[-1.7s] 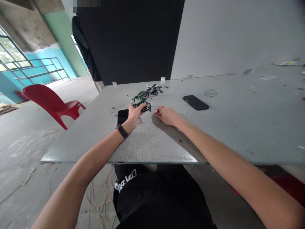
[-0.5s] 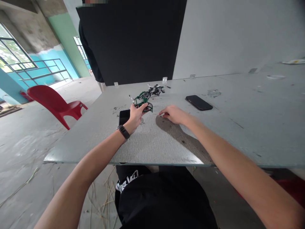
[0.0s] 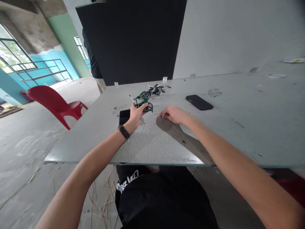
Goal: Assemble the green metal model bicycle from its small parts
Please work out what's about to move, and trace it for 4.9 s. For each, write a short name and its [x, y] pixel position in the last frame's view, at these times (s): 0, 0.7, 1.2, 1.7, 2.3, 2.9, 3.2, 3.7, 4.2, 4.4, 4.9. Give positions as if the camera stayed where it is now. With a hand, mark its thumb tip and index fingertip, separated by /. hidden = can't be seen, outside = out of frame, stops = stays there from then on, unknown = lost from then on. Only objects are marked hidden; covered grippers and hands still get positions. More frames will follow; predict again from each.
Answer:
green metal model bicycle: [142, 102] [143, 101] [143, 101] [143, 102] [143, 101] [143, 101] [143, 101] [143, 102] [148, 106] stops
left hand: [147, 103]/[141, 103] [147, 103]/[140, 103] [147, 103]/[141, 103] [147, 103]/[141, 103] [147, 103]/[141, 103] [148, 103]/[141, 103] [148, 103]/[142, 103] [146, 103]/[141, 103] [151, 108]/[144, 105] stops
right hand: [164, 116]/[159, 117] [164, 115]/[159, 117] [164, 117]/[159, 118] [164, 117]/[159, 119] [162, 116]/[159, 118] [161, 117]/[158, 118] [162, 117]/[159, 118] [162, 110]/[158, 111] [157, 111]/[154, 113] stops

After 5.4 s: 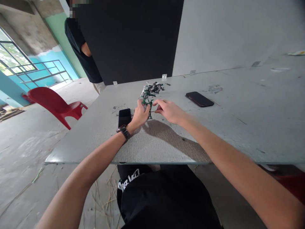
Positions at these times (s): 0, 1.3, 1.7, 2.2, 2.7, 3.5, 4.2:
green metal model bicycle: [147, 104] [149, 107] [150, 111] [150, 111] [151, 111] [147, 105] [145, 99]
mini screwdriver: [156, 111] [158, 106] [157, 102] [158, 103] [158, 103] [179, 100] [188, 109]
left hand: [150, 105]/[145, 104] [149, 107]/[146, 107] [149, 108]/[148, 109] [149, 107]/[147, 111] [150, 106]/[149, 110] [152, 108]/[148, 105] [144, 95]/[149, 103]
right hand: [156, 110]/[153, 107] [151, 108]/[157, 104] [154, 102]/[152, 102] [152, 104]/[160, 105] [151, 102]/[161, 105] [181, 105]/[177, 103] [187, 111]/[185, 112]

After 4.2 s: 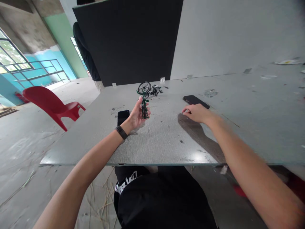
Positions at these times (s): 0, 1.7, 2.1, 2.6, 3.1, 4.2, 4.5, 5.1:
mini screwdriver: [185, 112] hidden [175, 115] stops
left hand: [143, 97]/[148, 105] [149, 106]/[151, 108] stops

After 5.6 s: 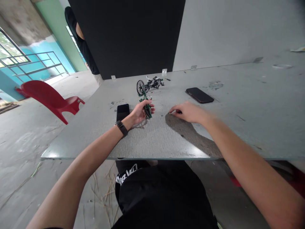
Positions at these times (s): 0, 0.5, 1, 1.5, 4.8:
mini screwdriver: [176, 111] [176, 112] [177, 112] [177, 112] [160, 111]
right hand: [173, 113]/[170, 113] [174, 113]/[170, 114] [175, 113]/[170, 114] [175, 113]/[171, 114] [156, 111]/[157, 111]

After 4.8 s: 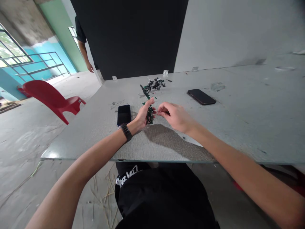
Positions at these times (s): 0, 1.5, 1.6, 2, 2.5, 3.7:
green metal model bicycle: hidden [147, 106] [147, 106] [150, 106] [151, 106] [151, 98]

